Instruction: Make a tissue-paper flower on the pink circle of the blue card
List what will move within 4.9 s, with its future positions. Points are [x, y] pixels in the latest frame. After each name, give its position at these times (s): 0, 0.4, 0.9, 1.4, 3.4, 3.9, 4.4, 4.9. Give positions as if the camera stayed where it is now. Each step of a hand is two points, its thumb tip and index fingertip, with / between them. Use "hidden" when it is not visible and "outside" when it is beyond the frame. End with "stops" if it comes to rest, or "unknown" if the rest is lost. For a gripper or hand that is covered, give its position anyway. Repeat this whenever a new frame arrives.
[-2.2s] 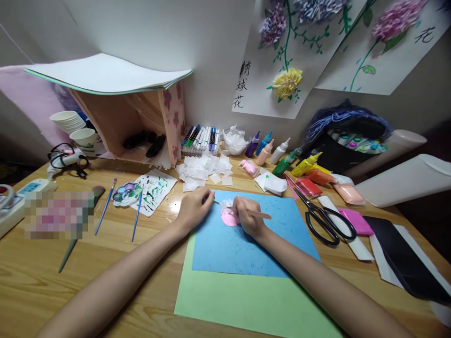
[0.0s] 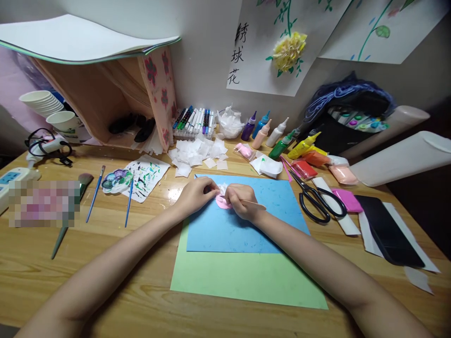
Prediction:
pointed peach sculpting tool: [246, 201] [240, 196] [238, 195] [240, 194] hidden hidden [290, 204] [241, 190]
left hand: [219, 191]/[218, 193] [220, 190]/[217, 192] [218, 188]/[218, 191] [218, 188]/[218, 191] [212, 181]/[216, 188] stops

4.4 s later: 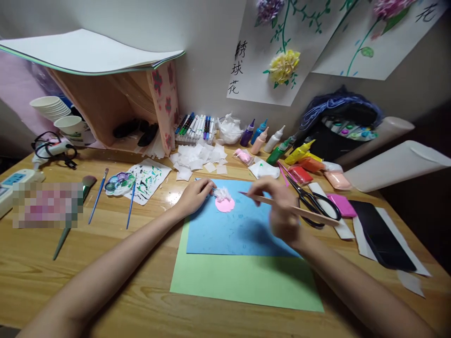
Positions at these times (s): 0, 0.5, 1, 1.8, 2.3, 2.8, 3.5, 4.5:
pointed peach sculpting tool: [285, 207] [239, 193] [238, 193] [249, 183] [251, 181] [244, 195] [249, 196] [243, 198]
white tissue square: hidden hidden hidden [188, 165] [207, 172] [221, 194] stops
left hand: [213, 183]/[216, 190] [213, 182]/[216, 189] [213, 182]/[216, 189] [191, 166]/[189, 167] [202, 176]/[200, 179] [217, 204]/[216, 206] [217, 194]/[212, 197] [219, 198]/[214, 195]
right hand: [256, 182]/[240, 197] [227, 183]/[225, 200] [226, 182]/[224, 199] [245, 168]/[237, 187] [251, 166]/[240, 185] [227, 188]/[228, 202] [236, 184]/[231, 200] [230, 188]/[228, 202]

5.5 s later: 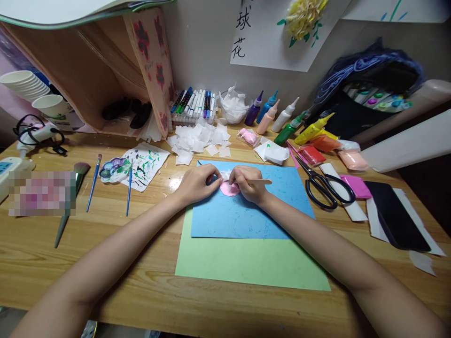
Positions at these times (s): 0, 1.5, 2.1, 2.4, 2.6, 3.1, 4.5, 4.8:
pointed peach sculpting tool: [250, 181] [262, 183] [249, 184] [255, 190] [250, 188] [251, 187] [245, 175] [247, 179]
left hand: [221, 180]/[219, 180] [218, 188]/[216, 189] [217, 182]/[216, 183] [217, 186]/[217, 187] [216, 182]/[217, 183] [217, 182]/[217, 183] [219, 177]/[221, 175] [219, 176]/[221, 173]
right hand: [234, 171]/[232, 187] [249, 170]/[241, 190] [233, 173]/[232, 188] [238, 179]/[234, 193] [233, 178]/[231, 192] [235, 175]/[231, 190] [232, 165]/[229, 182] [234, 168]/[231, 186]

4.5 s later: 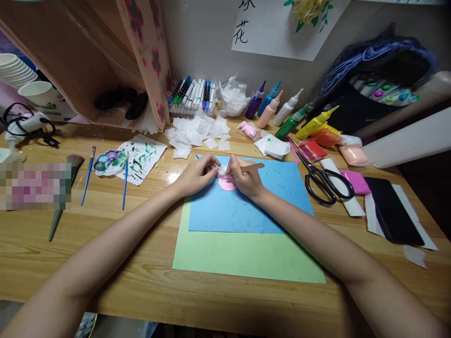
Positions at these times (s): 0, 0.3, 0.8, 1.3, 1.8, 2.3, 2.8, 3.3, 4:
pointed peach sculpting tool: [245, 169] [246, 173] [245, 169] [251, 168] [256, 165] [257, 163] [246, 175] [250, 170] [246, 175]
white tissue square: hidden hidden hidden hidden [182, 150] [182, 148] [217, 169] [228, 178] [225, 179]
left hand: [218, 171]/[220, 169] [217, 170]/[220, 167] [217, 170]/[220, 168] [214, 165]/[218, 166] [186, 151]/[176, 148] [180, 145]/[181, 148] [215, 163]/[217, 168] [224, 176]/[223, 178] [223, 172]/[220, 173]
right hand: [231, 158]/[228, 177] [233, 162]/[229, 180] [232, 158]/[228, 176] [237, 154]/[233, 176] [249, 149]/[239, 172] [251, 146]/[241, 169] [232, 164]/[229, 184] [235, 158]/[230, 176] [232, 165]/[230, 183]

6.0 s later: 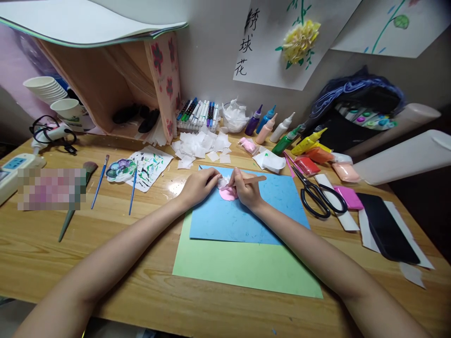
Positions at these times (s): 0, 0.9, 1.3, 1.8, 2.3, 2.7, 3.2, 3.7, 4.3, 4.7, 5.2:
pointed peach sculpting tool: [247, 181] [254, 176] [253, 178] [253, 172] [257, 176] [250, 184] [252, 182] [248, 187] [246, 183] stops
white tissue square: hidden hidden [184, 160] [198, 152] [227, 188] stops
left hand: [220, 177]/[220, 181] [189, 157]/[189, 159] [187, 160]/[183, 160] [195, 153]/[194, 158] [220, 192]/[217, 195] [221, 192]/[218, 194] [224, 187]/[222, 188] [225, 184]/[222, 185] [218, 172]/[216, 179] stops
right hand: [233, 170]/[230, 188] [250, 162]/[239, 182] [249, 164]/[238, 183] [249, 157]/[238, 177] [248, 161]/[241, 183] [235, 174]/[233, 192] [239, 171]/[234, 188] [234, 177]/[232, 192] [233, 172]/[231, 190] stops

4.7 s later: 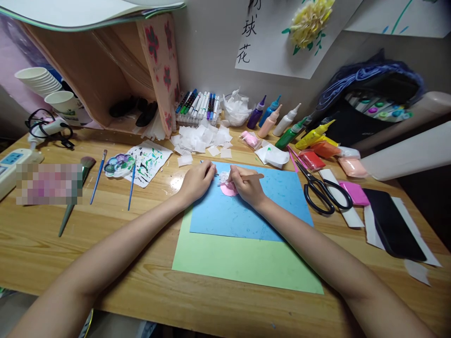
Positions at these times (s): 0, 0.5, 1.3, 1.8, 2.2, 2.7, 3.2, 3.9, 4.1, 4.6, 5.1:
pointed peach sculpting tool: [245, 178] [245, 178] [244, 176] [248, 177] [243, 175] [244, 176] [243, 173] [277, 169] [284, 176] [283, 185] [268, 186]
blue card with pink circle: [249, 200] [249, 200] [249, 200] [249, 200] [249, 200] [249, 200] [249, 200] [251, 202] [251, 206] [234, 225] [235, 224]
left hand: [215, 166]/[215, 174] [216, 167]/[215, 175] [215, 167]/[215, 176] [216, 166]/[215, 176] [216, 167]/[216, 176] [215, 167]/[215, 177] [216, 167]/[215, 177] [204, 178]/[197, 168] [206, 184]/[201, 175] [217, 166]/[217, 163] [225, 177]/[224, 183]
right hand: [231, 168]/[230, 185] [230, 167]/[230, 184] [229, 166]/[229, 183] [232, 165]/[232, 183] [229, 165]/[229, 182] [231, 165]/[229, 182] [231, 162]/[230, 181] [267, 159]/[261, 169] [272, 167]/[266, 175] [271, 177]/[263, 183] [259, 177]/[252, 188]

